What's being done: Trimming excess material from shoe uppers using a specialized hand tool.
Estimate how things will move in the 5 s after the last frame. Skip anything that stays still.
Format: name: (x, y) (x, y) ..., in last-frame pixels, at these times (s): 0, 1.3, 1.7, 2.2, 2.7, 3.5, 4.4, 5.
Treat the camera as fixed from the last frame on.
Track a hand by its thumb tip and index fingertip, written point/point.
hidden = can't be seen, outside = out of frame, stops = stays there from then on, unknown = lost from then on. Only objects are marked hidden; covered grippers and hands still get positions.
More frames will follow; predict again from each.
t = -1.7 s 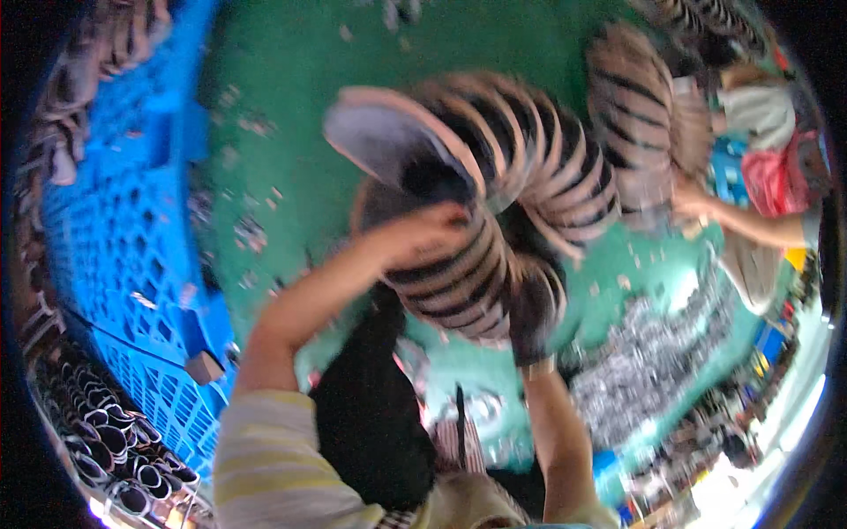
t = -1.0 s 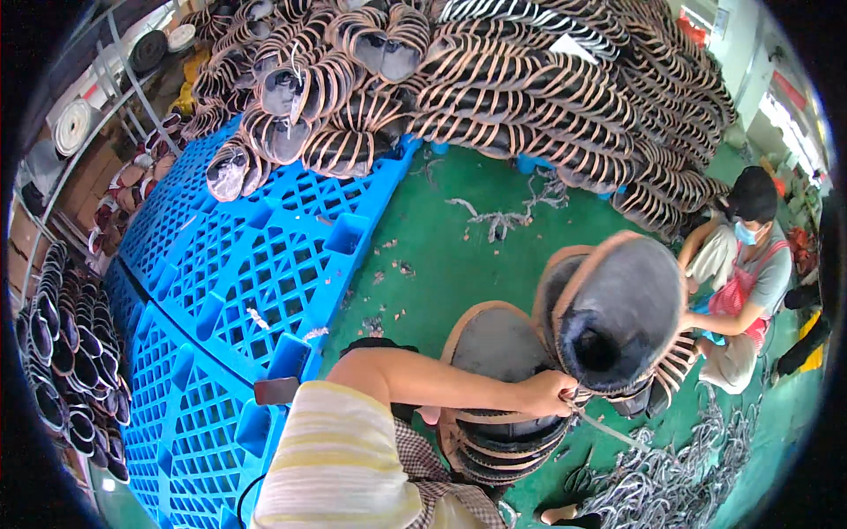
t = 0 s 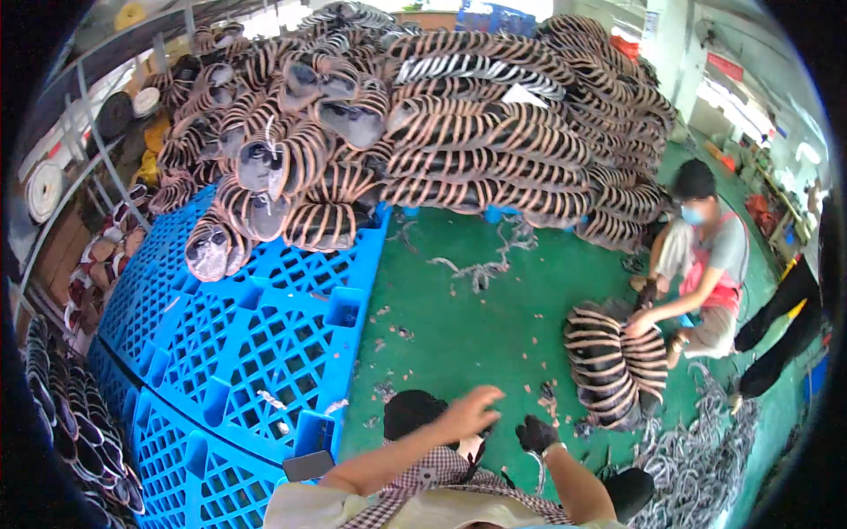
black-handled metal scissors: hidden (607, 467) (608, 468) (657, 504) outside outside hidden hidden
left hand: (496, 418)/(501, 395) (535, 518)/(547, 513) (515, 519)/(526, 517) (547, 516)/(558, 508) outside/(528, 528) (541, 495)/(552, 491) (464, 351)/(465, 344) (466, 322)/(466, 317)
right hand: (516, 441)/(519, 427) (610, 490)/(616, 485) (608, 469)/(610, 470) (660, 503)/(663, 508) outside outside outside outside

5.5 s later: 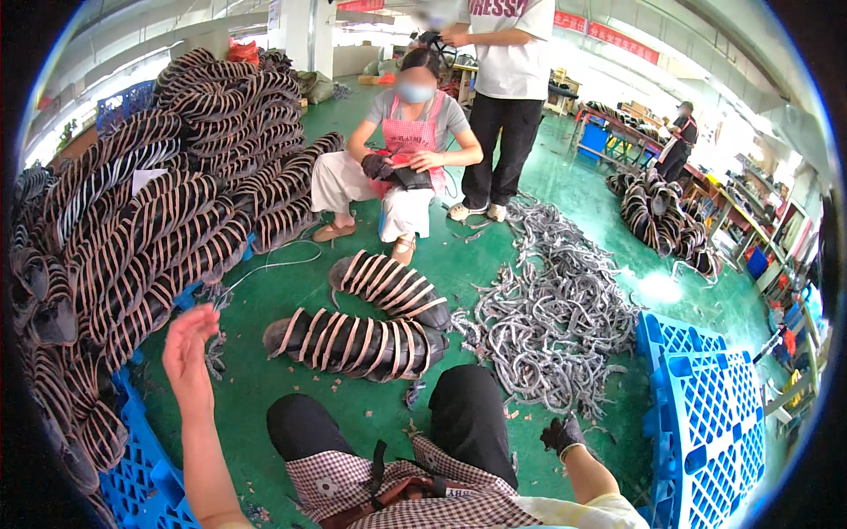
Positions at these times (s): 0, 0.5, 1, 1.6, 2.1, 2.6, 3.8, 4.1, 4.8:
black-handled metal scissors: (565, 426) hidden hidden hidden (573, 366) (456, 325) (407, 355) (436, 371) (433, 383)
black fur-lined shoe upper: (282, 335) (282, 335) (282, 335) (282, 335) (282, 335) (293, 323) (368, 373) (375, 385) (378, 366)
right hand: (564, 422)/(549, 424) (557, 436)/(543, 441) (540, 475)/(539, 476) (541, 469)/(544, 471) (572, 364)/(563, 378) (442, 333)/(445, 323) (419, 365)/(411, 337) (447, 385)/(443, 361) (448, 402)/(448, 369)

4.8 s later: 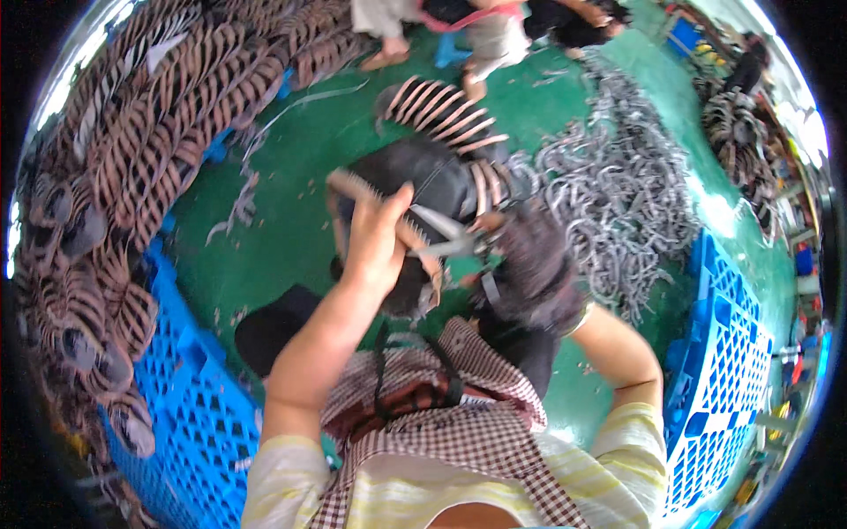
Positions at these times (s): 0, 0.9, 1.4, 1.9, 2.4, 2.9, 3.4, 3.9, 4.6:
black-handled metal scissors: (471, 242) (534, 237) (544, 250) (547, 199) (481, 236) (459, 251) (444, 265) (441, 276) (435, 268)
black fur-lined shoe upper: (397, 212) (467, 283) (455, 277) (429, 208) (353, 196) (320, 222) (364, 232) (383, 234) (390, 233)
left hand: (412, 193)/(409, 182) (464, 242)/(464, 236) (414, 227)/(414, 229) (443, 291)/(456, 273) (380, 237)/(378, 225) (368, 257)/(366, 263) (356, 268)/(361, 248) (390, 282)/(397, 267) (413, 285)/(420, 277)
right hand: (487, 272)/(493, 226) (529, 259)/(532, 232) (521, 268)/(529, 243) (518, 208)/(527, 193) (457, 247)/(477, 212) (461, 277)/(473, 240) (460, 291)/(451, 243) (449, 308)/(451, 255) (436, 295)/(443, 251)

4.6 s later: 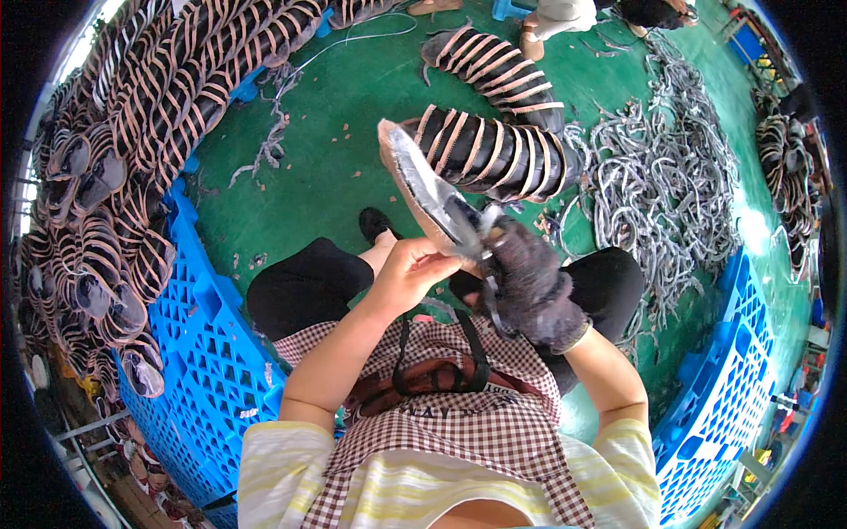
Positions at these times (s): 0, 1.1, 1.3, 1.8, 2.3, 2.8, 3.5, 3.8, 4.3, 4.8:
black-handled metal scissors: (480, 251) (494, 259) (489, 260) (540, 223) (545, 222) (548, 242) (469, 261) (461, 255) (476, 245) (539, 188)
black fur-lined shoe upper: (431, 196) (436, 212) (433, 217) (440, 211) (459, 208) (420, 190) (409, 201) (423, 206) (454, 236) (456, 244)
left hand: (451, 263)/(461, 255) (392, 214)/(415, 204) (407, 225)/(426, 218) (424, 227)/(436, 223) (361, 204)/(387, 210) (377, 202)/(395, 183) (429, 264)/(432, 254) (438, 281)/(443, 271) (445, 314)/(454, 302) (407, 314)/(415, 303)
right hand: (476, 281)/(494, 234) (488, 303)/(504, 250) (487, 298)/(505, 246) (511, 260)/(516, 240) (507, 247)/(518, 207) (525, 250)/(546, 221) (470, 303)/(479, 253) (462, 297)/(473, 244) (507, 254)/(487, 220) (546, 209)/(542, 180)

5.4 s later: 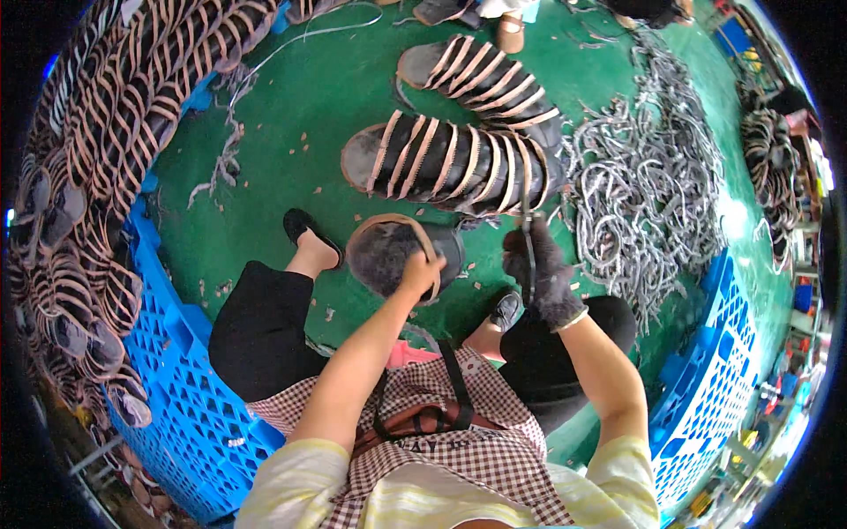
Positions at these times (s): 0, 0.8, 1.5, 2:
black-handled metal scissors: (527, 231) (507, 224) (552, 316) (573, 359)
black fur-lined shoe upper: (371, 156) (363, 150) (474, 324) (490, 298)
left hand: (438, 256)/(430, 260) (351, 209)/(359, 183) (404, 397)/(430, 377) (476, 343)/(469, 308)
right hand: (525, 231)/(513, 233) (503, 251)/(507, 214) (557, 331)/(574, 301) (545, 369)/(577, 340)

